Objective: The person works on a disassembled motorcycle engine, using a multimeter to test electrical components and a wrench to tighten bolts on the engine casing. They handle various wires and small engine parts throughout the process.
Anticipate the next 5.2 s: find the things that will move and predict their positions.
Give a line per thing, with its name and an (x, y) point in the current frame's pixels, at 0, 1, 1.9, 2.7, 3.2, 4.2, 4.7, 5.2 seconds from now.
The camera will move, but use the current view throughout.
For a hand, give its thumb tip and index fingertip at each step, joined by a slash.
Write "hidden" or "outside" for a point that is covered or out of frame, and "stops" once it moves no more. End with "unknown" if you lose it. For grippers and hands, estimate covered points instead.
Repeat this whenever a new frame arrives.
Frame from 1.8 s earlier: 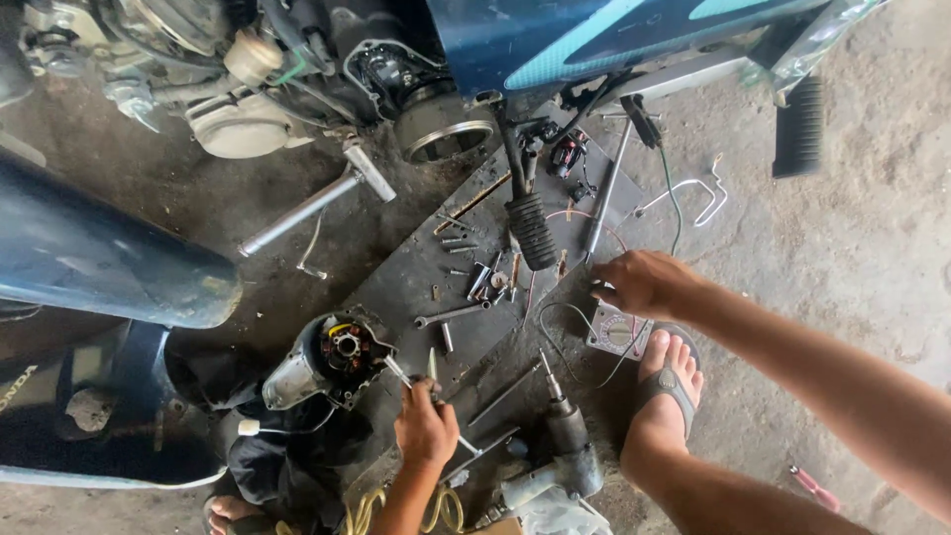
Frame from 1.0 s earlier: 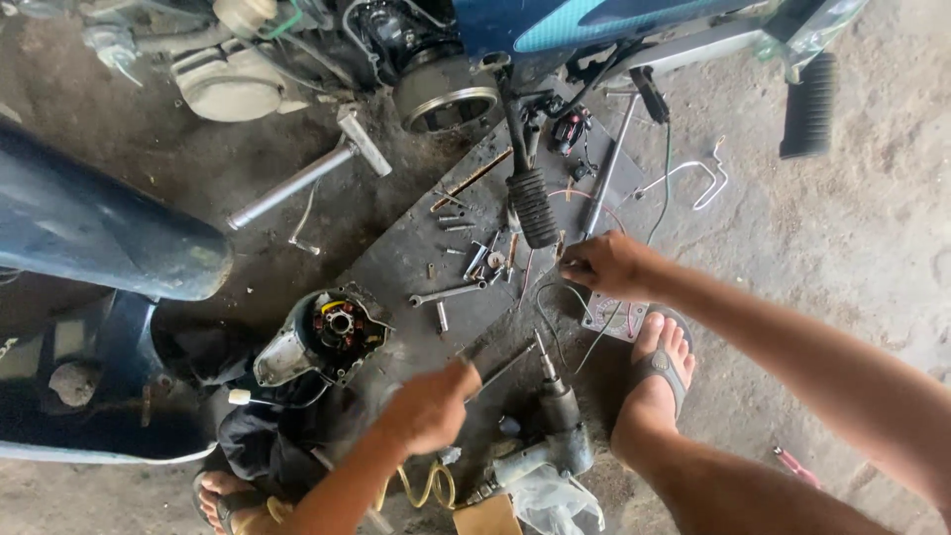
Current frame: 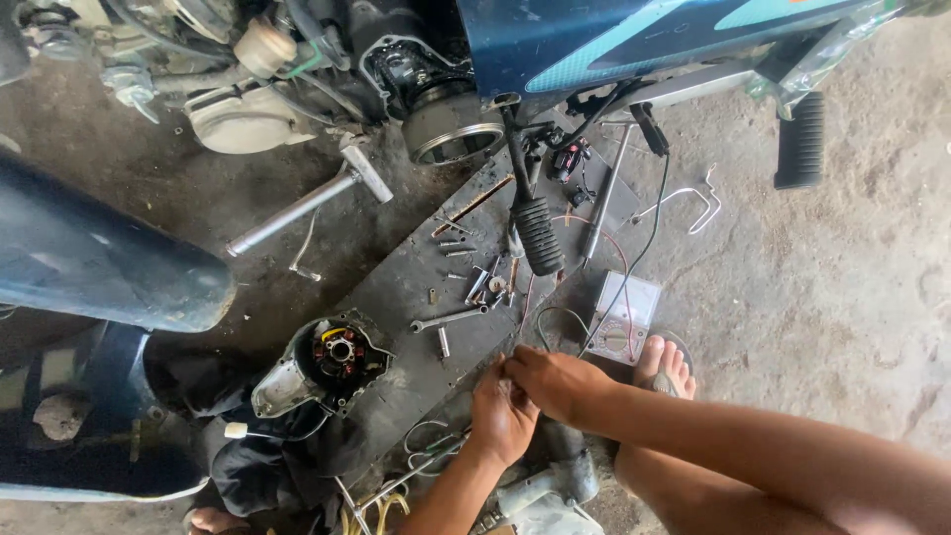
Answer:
thin metal file: (510, 394) (510, 394) (510, 394) (510, 394) (510, 394) (480, 430) (368, 421) (340, 474)
small black engine part: (510, 372) hidden (515, 326) (506, 312) (500, 302) (257, 456) (282, 457) (270, 460)
dark green test lead: (580, 339) (603, 306) stops
left hand: (497, 360)/(515, 360) (522, 298)/(526, 286) (531, 328)/(529, 318) (462, 309)/(465, 303) (522, 329)/(506, 289) (293, 457)/(291, 438) (310, 462)/(307, 449) (301, 464)/(295, 446)
right hand: (525, 391)/(512, 376) (574, 390)/(577, 380) (546, 380)/(539, 377) (538, 334)/(532, 335) (518, 294)/(513, 305) (508, 418)/(500, 404) (372, 419)/(370, 414) (349, 467)/(344, 451)

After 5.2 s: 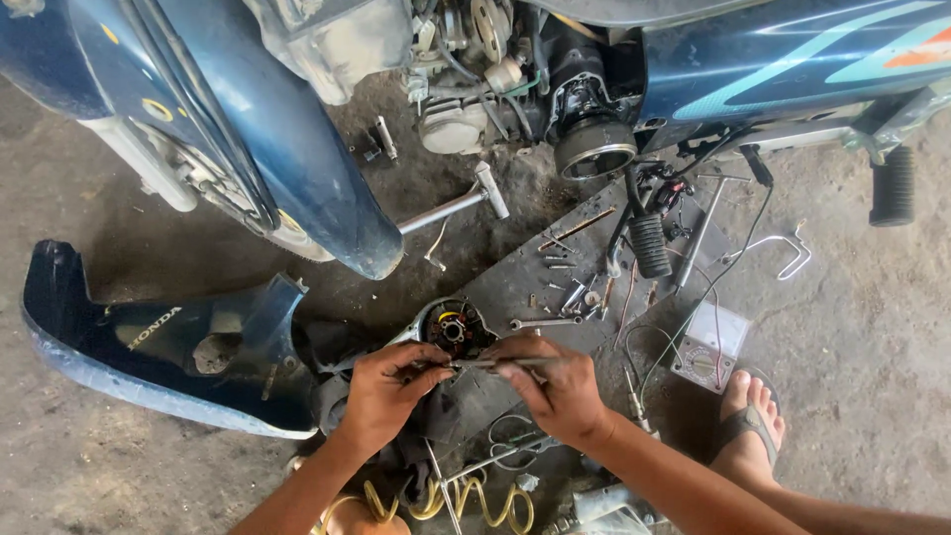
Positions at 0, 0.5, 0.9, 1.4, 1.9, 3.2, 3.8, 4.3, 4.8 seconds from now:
thin metal file: (505, 361) (498, 321) (540, 280) (582, 269) (583, 265) (529, 257) (531, 252) (532, 254) (536, 244)
small black engine part: (423, 366) (433, 334) (487, 304) hidden hidden (493, 249) (494, 248) (493, 248) (495, 238)
left hand: (446, 374)/(443, 358) (454, 341)/(450, 326) (502, 314)/(499, 302) (530, 307)/(529, 308) (537, 302)/(536, 300) (486, 250)/(500, 245) stops
right hand: (506, 362)/(501, 352) (489, 331)/(482, 320) (538, 285)/(535, 279) (578, 272)/(578, 271) (588, 274)/(573, 272) (559, 296)/(535, 256) (551, 288)/(526, 245) (548, 284)/(525, 257) (560, 283)/(536, 250)

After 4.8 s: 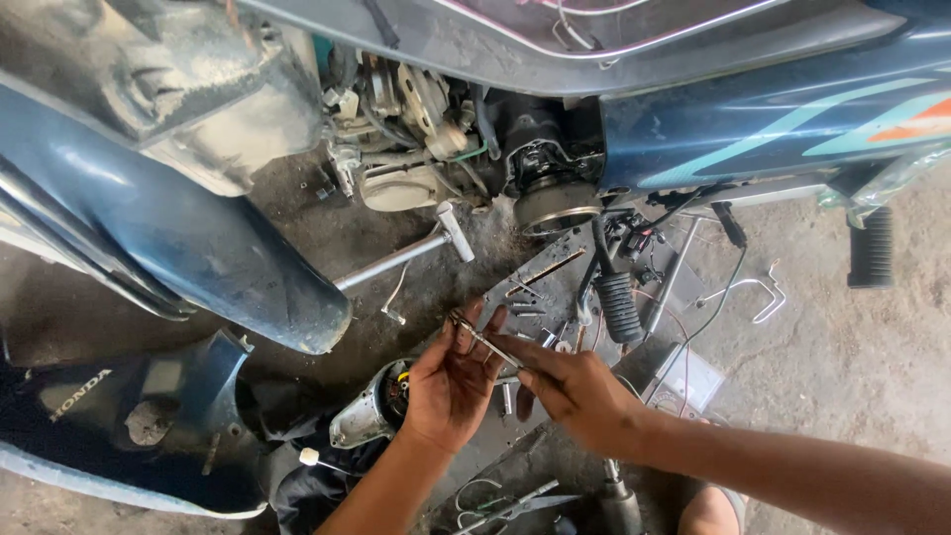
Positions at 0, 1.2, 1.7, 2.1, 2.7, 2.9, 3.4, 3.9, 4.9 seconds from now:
silver stator cover with coils and lead: (376, 404) (376, 404) (376, 404) (412, 405) (392, 407) (392, 408) (386, 407) (369, 410) (368, 410)
thin metal file: (496, 349) (532, 340) (465, 318) (507, 352) (523, 358) stops
small black engine part: (456, 318) (475, 328) (456, 353) (404, 399) hidden hidden hidden (418, 410) (421, 411)
left hand: (445, 325)/(460, 319) (446, 319)/(461, 319) (454, 335)/(463, 338) (409, 403)/(405, 388) (435, 416)/(438, 397) (434, 417)/(438, 402) (434, 420)/(434, 406) (429, 418)/(422, 404) (425, 421)/(422, 408)
right hand: (526, 380)/(500, 337) (544, 363)/(537, 339) (477, 336)/(477, 309) (519, 360)/(516, 345) (544, 363)/(552, 375) (564, 361)/(567, 374) (513, 403)/(515, 402) (430, 409)/(427, 409) (443, 396)/(443, 393)

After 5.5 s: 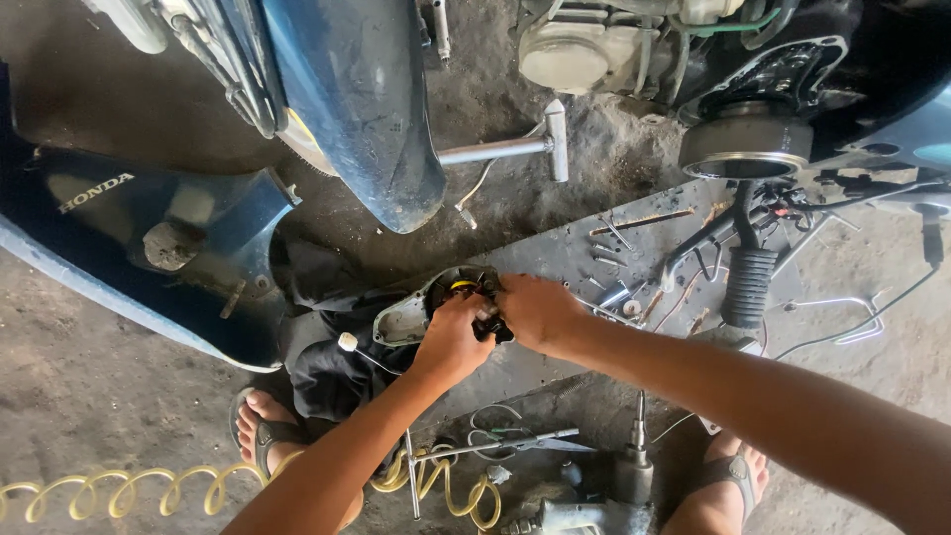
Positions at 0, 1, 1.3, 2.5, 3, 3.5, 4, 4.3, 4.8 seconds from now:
silver stator cover with coils and lead: (441, 308) (454, 312) (456, 310) (518, 322) (540, 322) (532, 327) (525, 326) stops
small black engine part: (486, 322) hidden hidden (538, 322) (557, 315) (551, 309) (545, 305) stops
left hand: (494, 332)/(487, 312) (502, 334)/(495, 321) (498, 332)/(497, 325) (542, 327)/(539, 312) (556, 315)/(552, 304) (552, 313)/(550, 295) (544, 309)/(538, 290) (550, 305)/(539, 289) (545, 309)/(543, 295)
right hand: (512, 319)/(511, 314) (562, 345)/(553, 336) (550, 340)/(548, 330) (557, 308)/(561, 302) (565, 322)/(576, 318) (557, 314)/(573, 313) (552, 312)/(569, 310) (553, 312)/(568, 308) (556, 305)/(566, 310)

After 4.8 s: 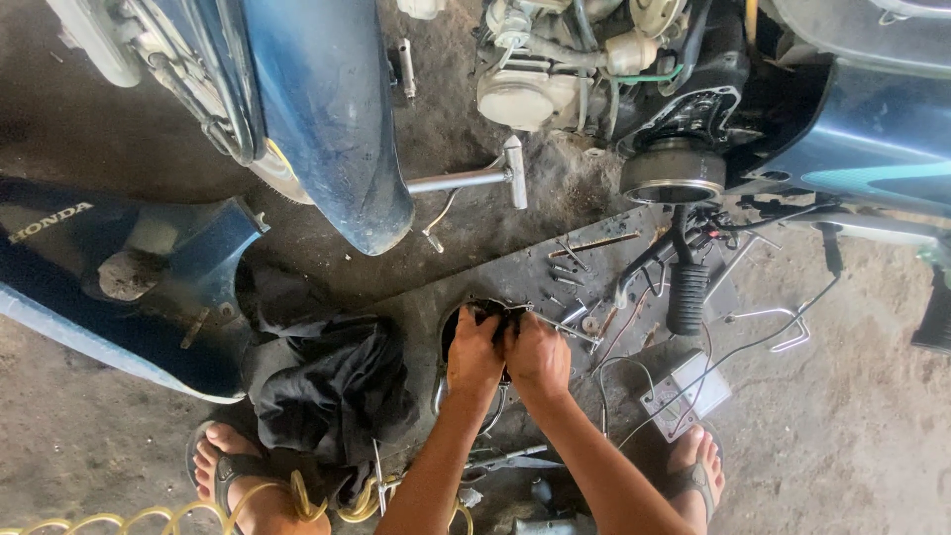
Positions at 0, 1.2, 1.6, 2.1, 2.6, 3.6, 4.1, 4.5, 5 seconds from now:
left hand: (500, 331)/(498, 318) (499, 323)/(493, 319) (499, 319)/(493, 320) (500, 310)/(504, 306) (509, 309)/(506, 309) (500, 307)/(493, 305) (496, 300)/(492, 301) (502, 304)/(495, 300) (492, 309)/(496, 292)
right hand: (510, 326)/(521, 331) (513, 322)/(516, 324) (509, 321)/(515, 323) (505, 327)/(508, 324) (506, 326)/(511, 323) (502, 319)/(519, 295) (503, 313)/(520, 297) (498, 302)/(516, 285) (498, 306)/(515, 284)

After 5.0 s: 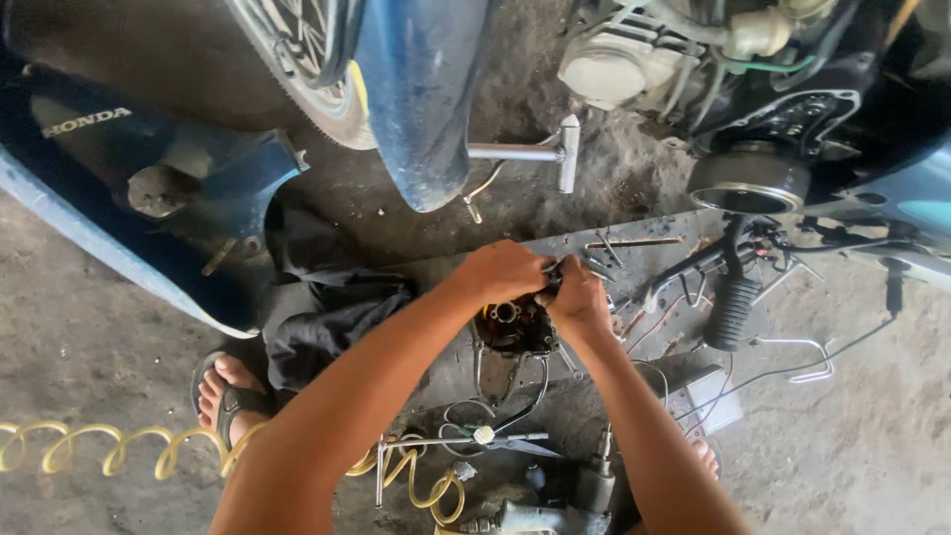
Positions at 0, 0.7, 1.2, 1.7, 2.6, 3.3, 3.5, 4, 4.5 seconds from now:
left hand: (532, 292)/(538, 276) (521, 283)/(524, 254) (529, 286)/(503, 256) (524, 285)/(501, 251) (519, 288)/(500, 238) (521, 287)/(503, 250) (517, 285)/(505, 246) (521, 288)/(545, 261) (530, 272)/(542, 258)
right hand: (539, 290)/(560, 271) (542, 298)/(565, 278) (544, 298)/(564, 277) (542, 297)/(558, 265) (528, 291)/(539, 282) stops

